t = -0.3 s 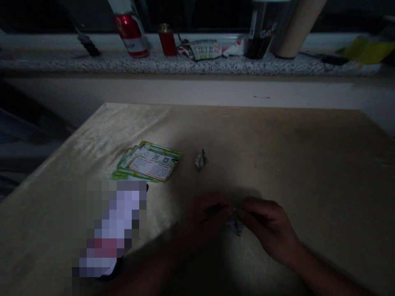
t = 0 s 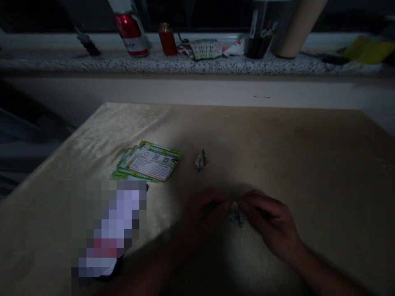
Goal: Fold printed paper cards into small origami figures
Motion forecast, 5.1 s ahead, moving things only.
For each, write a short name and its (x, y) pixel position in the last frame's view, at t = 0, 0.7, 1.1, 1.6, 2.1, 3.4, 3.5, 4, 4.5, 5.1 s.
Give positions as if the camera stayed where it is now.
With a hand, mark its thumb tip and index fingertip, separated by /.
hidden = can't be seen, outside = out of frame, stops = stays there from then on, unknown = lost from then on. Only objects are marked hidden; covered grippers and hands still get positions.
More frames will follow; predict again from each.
green and white origami figure: (236, 214) (248, 198) (255, 206) (255, 215) (240, 215) (242, 232) (243, 234) (245, 240) (243, 233) (244, 245)
left hand: (228, 204)/(228, 210) (228, 211)/(226, 216) (241, 230)/(236, 239) (251, 240)/(246, 241) (238, 217)/(240, 222) (243, 230)/(249, 240) (244, 232)/(248, 242) (247, 239)/(247, 249) (245, 229)/(243, 241) (251, 240)/(263, 254)
right hand: (242, 206)/(240, 216) (261, 191)/(254, 193) (267, 189)/(261, 200) (261, 197)/(259, 200) (252, 207)/(248, 219) (245, 220)/(251, 240) (247, 221)/(254, 241) (248, 225)/(259, 247) (246, 223)/(258, 242) (249, 228)/(252, 248)

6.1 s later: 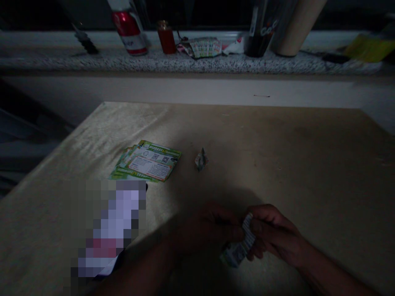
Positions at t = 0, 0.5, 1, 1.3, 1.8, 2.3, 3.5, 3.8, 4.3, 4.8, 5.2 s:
green and white origami figure: (241, 243) (242, 247) (233, 228) (223, 230) (229, 216) (231, 213) (234, 217) (234, 219) (234, 220) (233, 215) (233, 212)
left hand: (251, 237)/(252, 255) (248, 241)/(236, 249) (240, 215)/(237, 231) (239, 217)/(230, 237) (235, 222)/(239, 219) (234, 218)/(238, 212) (237, 224)/(235, 230) (236, 223)/(235, 228) (234, 225)/(236, 225) (235, 218)/(237, 222) (234, 216)/(237, 215)
right hand: (252, 226)/(248, 243) (251, 222)/(260, 240) (253, 217)/(253, 217) (245, 225)/(239, 224) (248, 220)/(243, 222) (242, 217)/(241, 220) (243, 222)/(239, 222) (241, 223)/(237, 226) (239, 223)/(238, 228) (241, 218)/(239, 226) (241, 215)/(243, 223)

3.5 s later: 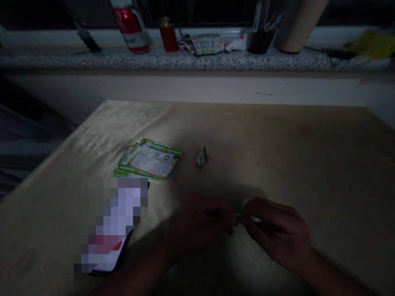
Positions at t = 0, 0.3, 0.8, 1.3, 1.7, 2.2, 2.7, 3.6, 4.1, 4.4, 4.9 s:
green and white origami figure: (236, 215) (236, 217) (236, 218) (235, 213) (235, 210) (235, 213) (237, 217) (235, 213) (237, 209) stops
left hand: (239, 222)/(237, 228) (238, 221)/(237, 226) (236, 223)/(238, 224) (237, 216)/(238, 220) (236, 214)/(238, 214) (234, 215)/(238, 217) (238, 219)/(237, 224) (232, 211)/(235, 218) (231, 208)/(235, 213) (233, 210)/(235, 217) (232, 210)/(230, 219)
right hand: (245, 220)/(241, 220) (243, 221)/(239, 224) (241, 221)/(240, 226) (242, 216)/(241, 225) (243, 214)/(245, 221) (242, 216)/(241, 221) (241, 219)/(241, 227) (239, 217)/(236, 220) (243, 211)/(242, 218) (244, 212)/(246, 220) (241, 214)/(241, 219)

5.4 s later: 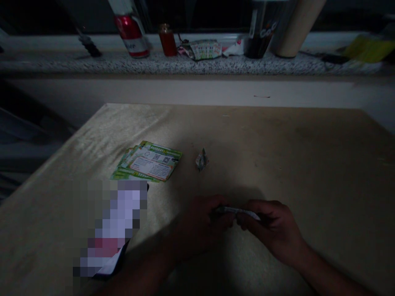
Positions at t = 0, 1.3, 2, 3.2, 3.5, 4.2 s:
green and white origami figure: (237, 211) (235, 205) (232, 200) (236, 206) (236, 208) (234, 202)
left hand: (233, 216)/(232, 220) (226, 205)/(225, 198) (229, 202)/(227, 196) (234, 208)/(236, 205) (236, 212)/(236, 206) (231, 207)/(229, 210)
right hand: (238, 216)/(241, 228) (241, 211)/(238, 214) (237, 217)/(237, 214) (240, 209)/(235, 215) (235, 218)/(242, 225) (237, 209)/(235, 215)

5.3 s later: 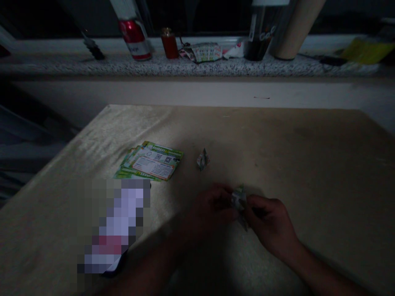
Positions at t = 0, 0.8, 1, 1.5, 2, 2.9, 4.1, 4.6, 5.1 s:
green and white origami figure: (239, 203) (233, 204) (233, 205) (234, 203) (234, 203) (204, 156) (202, 161) stops
left hand: (239, 216)/(236, 208) (234, 210)/(240, 209) (235, 209)/(239, 204) (236, 212)/(240, 208) (237, 212)/(241, 211) (203, 175)/(200, 171) (149, 165)/(150, 165) (154, 171)/(155, 173) (160, 173)/(160, 174)
right hand: (239, 204)/(247, 224) (240, 216)/(233, 204) (238, 214)/(231, 204) (237, 215)/(231, 206) (237, 215)/(230, 210) (210, 159)/(208, 159) (207, 160)/(204, 158) (206, 161)/(209, 162) (207, 162)/(207, 162)

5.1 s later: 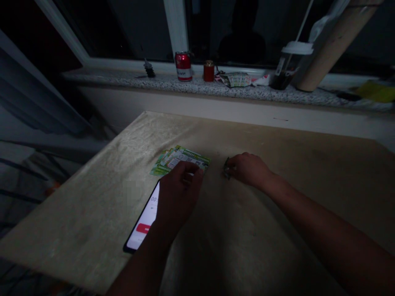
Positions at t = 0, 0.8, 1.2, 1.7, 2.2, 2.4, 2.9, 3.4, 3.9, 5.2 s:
green printed paper card: (191, 160) (191, 163) (193, 167) (219, 174) (285, 198) (293, 201) (275, 211) (280, 211) (280, 213) (282, 215)
left hand: (201, 172)/(199, 173) (187, 168)/(186, 168) (181, 166)/(181, 168) (202, 175)/(195, 157) (260, 184)/(256, 185) (264, 187)/(262, 188) (264, 200)/(263, 203) (265, 205)/(260, 201) (265, 205)/(263, 201) (261, 201)/(261, 203)
right hand: (231, 170)/(229, 170) (200, 182)/(197, 181) (202, 179)/(205, 181) (239, 174)/(236, 176) (322, 181)/(303, 192) (317, 194)/(304, 192) (272, 211)/(277, 187) (276, 209)/(284, 188) (278, 206)/(279, 194) (278, 207)/(281, 196)

